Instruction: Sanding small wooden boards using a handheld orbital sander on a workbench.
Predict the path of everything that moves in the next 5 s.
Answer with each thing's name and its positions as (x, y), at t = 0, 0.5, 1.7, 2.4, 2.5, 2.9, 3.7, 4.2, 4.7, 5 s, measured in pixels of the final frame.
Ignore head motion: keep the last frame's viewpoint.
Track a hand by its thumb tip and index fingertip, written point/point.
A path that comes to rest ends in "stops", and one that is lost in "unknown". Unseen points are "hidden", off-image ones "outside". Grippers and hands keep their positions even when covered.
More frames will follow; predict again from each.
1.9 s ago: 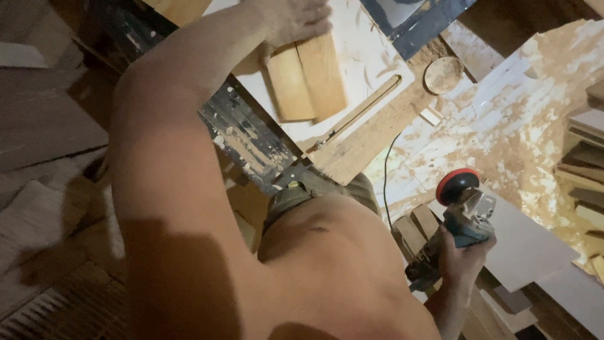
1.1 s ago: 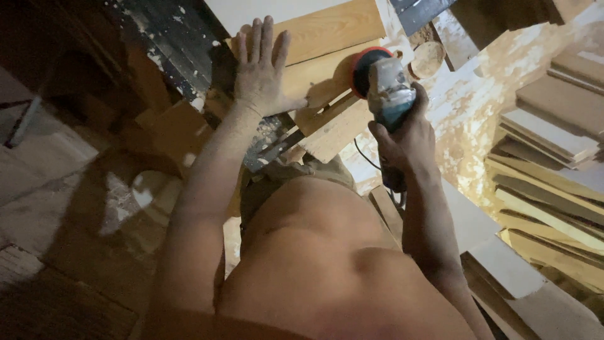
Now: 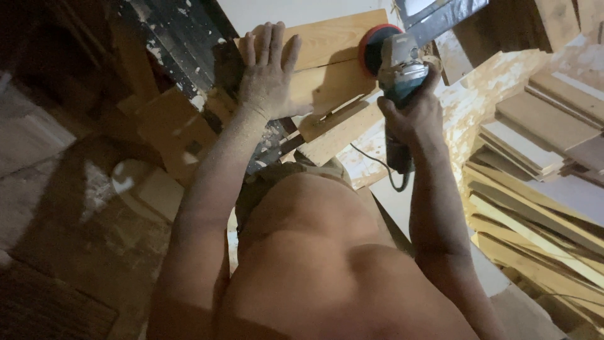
teal handheld sander with red disc: (400, 80) (389, 70) (407, 51) (406, 92) (404, 87) (413, 52) (457, 120) (435, 166) (429, 164) (422, 166)
short pine board with wavy grain: (321, 42) (321, 38) (320, 39) (323, 38) (323, 37) (317, 39) (316, 25) outside outside outside
short pale board with small knot: (326, 83) (325, 77) (328, 79) (329, 80) (329, 79) (324, 78) (325, 68) (306, 23) (283, 3) (283, 3)
left hand: (311, 109)/(298, 36) (311, 104)/(298, 33) (311, 106)/(297, 34) (314, 105)/(296, 32) (315, 106)/(296, 33) (312, 105)/(295, 32) (303, 102)/(299, 27) (291, 37)/(272, 3) outside outside
right hand: (385, 101)/(425, 68) (376, 93)/(410, 56) (388, 71)/(428, 36) (390, 114)/(427, 80) (391, 109)/(425, 76) (394, 73)/(433, 37) (441, 131)/(472, 116) (422, 172)/(452, 164) (416, 172)/(447, 165) (409, 172)/(439, 163)

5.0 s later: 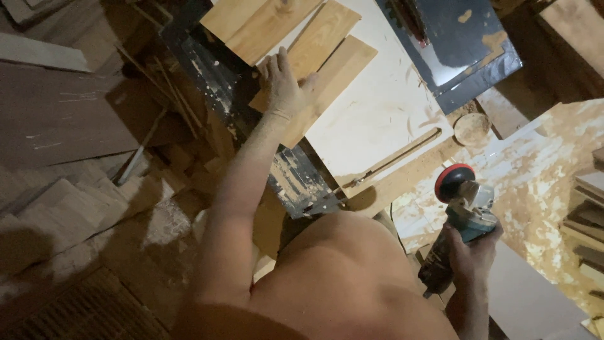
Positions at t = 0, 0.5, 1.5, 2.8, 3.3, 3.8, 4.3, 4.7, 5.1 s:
teal handheld sander with red disc: (466, 221) (477, 224) (483, 237) (600, 232) (603, 250) (599, 233) (595, 227) (562, 218) (519, 225)
short pale board with small knot: (326, 88) (326, 88) (277, 4) outside outside outside outside outside hidden
short orange-toned wooden board: hidden hidden hidden outside (592, 48) (590, 50) (567, 97) (436, 92) (377, 120)
left hand: (320, 81)/(284, 49) (310, 74)/(274, 56) (256, 15)/outside (571, 79)/outside (533, 49)/(583, 12) (531, 55)/(567, 25) (509, 125)/(506, 89) (402, 136)/(385, 110) (362, 125)/(332, 95)
right hand: (451, 227)/(486, 218) (461, 230)/(496, 223) (468, 240)/(504, 240) (595, 233)/(594, 226) (598, 248)/(593, 245) (591, 234)/(588, 231) (585, 229)/(592, 220) (546, 225)/(554, 212) (505, 233)/(514, 213)

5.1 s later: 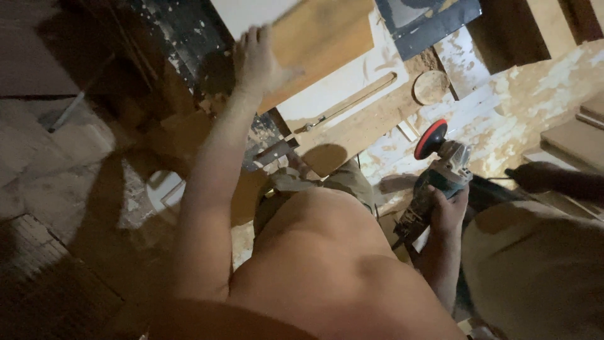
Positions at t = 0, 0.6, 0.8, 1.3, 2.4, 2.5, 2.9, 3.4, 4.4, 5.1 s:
teal handheld sander with red disc: (445, 178) (434, 129) (387, 90) (357, 72) (369, 49) (352, 55) (357, 37) (357, 18) (315, 47) (381, 47)
short orange-toned wooden board: (316, 61) (310, 60) (312, 67) (307, 70) stops
short light wooden board: (307, 28) (298, 21) (302, 31) (297, 34) stops
left hand: (304, 70)/(271, 31) (298, 103)/(273, 38) (294, 105)/(281, 44) (298, 106)/(272, 41) (298, 104)/(272, 40) (295, 102)/(272, 40) (296, 107)/(272, 41) (295, 105)/(272, 40) (274, 79)/(268, 36) (302, 104)/(265, 37)
right hand: (432, 185)/(443, 167) (419, 144)/(452, 118) (375, 113)/(408, 75) (347, 92)/(373, 53) (360, 74)/(388, 36) (347, 80)/(371, 36) (346, 59)/(375, 20) (345, 41)/outside (310, 67)/(326, 30) (371, 71)/(402, 35)

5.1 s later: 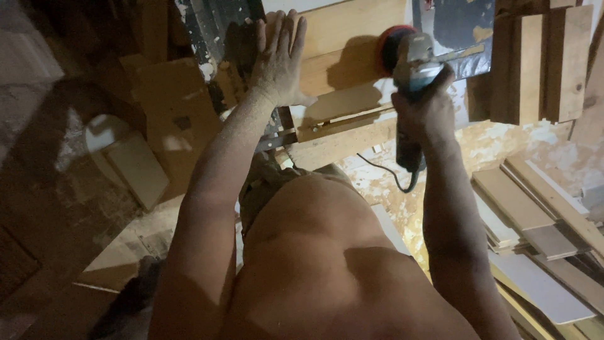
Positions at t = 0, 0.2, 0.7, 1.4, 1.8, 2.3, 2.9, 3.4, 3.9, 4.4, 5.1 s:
teal handheld sander with red disc: (415, 77) (392, 93) (399, 67) (423, 68) (375, 90) (341, 89) (336, 38) (401, 52) (383, 79) (347, 102) (447, 149)
short orange-toned wooden board: (338, 70) (339, 71) (340, 70) (338, 70) (335, 72) (320, 71) (321, 73) (324, 73) (330, 71) (330, 71) (345, 59)
short light wooden board: (336, 28) (337, 29) (339, 29) (335, 29) (332, 29) (315, 28) (309, 36) (316, 30) (328, 29) (330, 31) (347, 18)
left hand: (315, 102)/(302, 20) (311, 102)/(303, 20) (308, 103)/(303, 20) (316, 100)/(304, 20) (309, 107)/(300, 20) (278, 101)/(272, 27) (260, 92)/(273, 53) (287, 111)/(268, 29) (287, 110)/(267, 29) (283, 106)/(267, 29) (346, 92)/(345, 8)
right hand: (398, 96)/(437, 73) (378, 112)/(412, 85) (383, 91)/(419, 58) (408, 88)/(444, 64) (364, 114)/(395, 83) (338, 114)/(358, 77) (328, 57)/(353, 25) (383, 77)/(420, 48) (369, 101)/(406, 68) (343, 124)/(366, 90) (431, 155)/(469, 142)

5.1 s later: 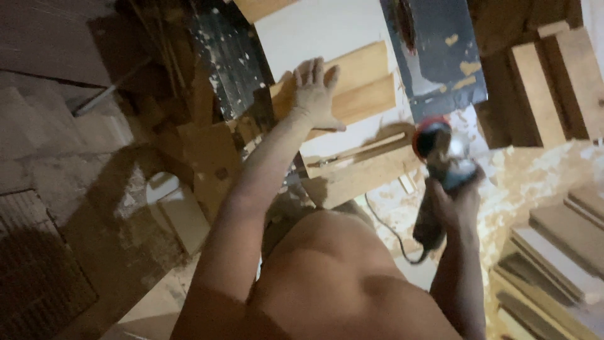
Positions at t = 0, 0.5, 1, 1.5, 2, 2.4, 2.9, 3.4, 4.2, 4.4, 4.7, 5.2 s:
teal handheld sander with red disc: (448, 173) (457, 186) (459, 211) (418, 216) (386, 156) (374, 144) (399, 125) (400, 108) (377, 88) (402, 87) (377, 122) (403, 121)
short orange-toned wooden board: (342, 105) (346, 72) (359, 78) (344, 78) (339, 89) stops
short light wooden board: (338, 74) (305, 72) (324, 93) (333, 108) (339, 122) stops
left hand: (346, 132)/(336, 67) (355, 75)/(297, 67) (321, 54)/(350, 49) (318, 128)/(327, 64) (317, 147)/(310, 84) (316, 144)/(311, 85) (318, 145)/(311, 85) (317, 145)/(311, 85) (299, 136)/(312, 93) (316, 146)/(311, 85) (315, 142)/(307, 82) (322, 145)/(306, 82)
right hand: (432, 179)/(470, 165) (443, 195)/(473, 184) (443, 216)/(473, 206) (396, 221)/(437, 217) (371, 171)/(408, 146) (364, 162)/(392, 137) (382, 141)/(417, 119) (382, 122)/(416, 101) (361, 101)/(397, 74) (385, 103)/(419, 80) (363, 137)/(396, 110) (385, 135)/(425, 112)

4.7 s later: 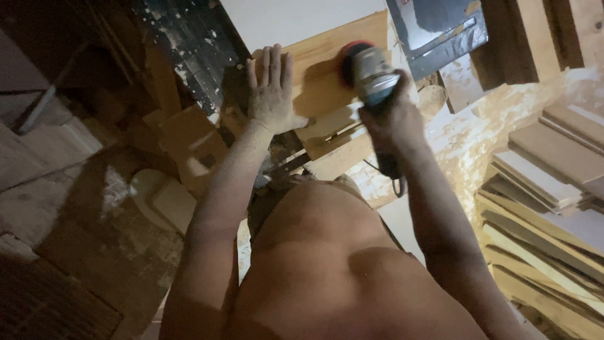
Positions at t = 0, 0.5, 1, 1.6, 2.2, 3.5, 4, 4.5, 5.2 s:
teal handheld sander with red disc: (377, 89) (404, 82) (382, 122) (452, 175) (443, 193) (437, 182) (423, 156) (371, 118) (397, 105)
short orange-toned wooden board: (323, 51) (324, 50) (326, 49) (317, 49) (319, 35) (318, 34) (327, 52) (324, 57) (327, 60)
short light wooden board: (328, 89) (328, 88) (327, 88) (326, 88) (326, 88) (338, 66) (341, 84) (335, 91) (336, 93)
left hand: (307, 118)/(287, 51) (316, 120)/(287, 52) (309, 120)/(288, 53) (272, 82)/(251, 54) (275, 78)/(272, 70) (315, 114)/(312, 74) (316, 122)/(302, 53) (297, 114)/(299, 58) (315, 128)/(299, 57)
right hand: (363, 108)/(396, 72) (386, 102)/(427, 68) (371, 143)/(399, 107) (439, 179)/(475, 168) (426, 194)/(462, 185) (424, 190)/(455, 174) (407, 169)/(443, 142) (360, 140)/(385, 101) (384, 127)/(420, 94)

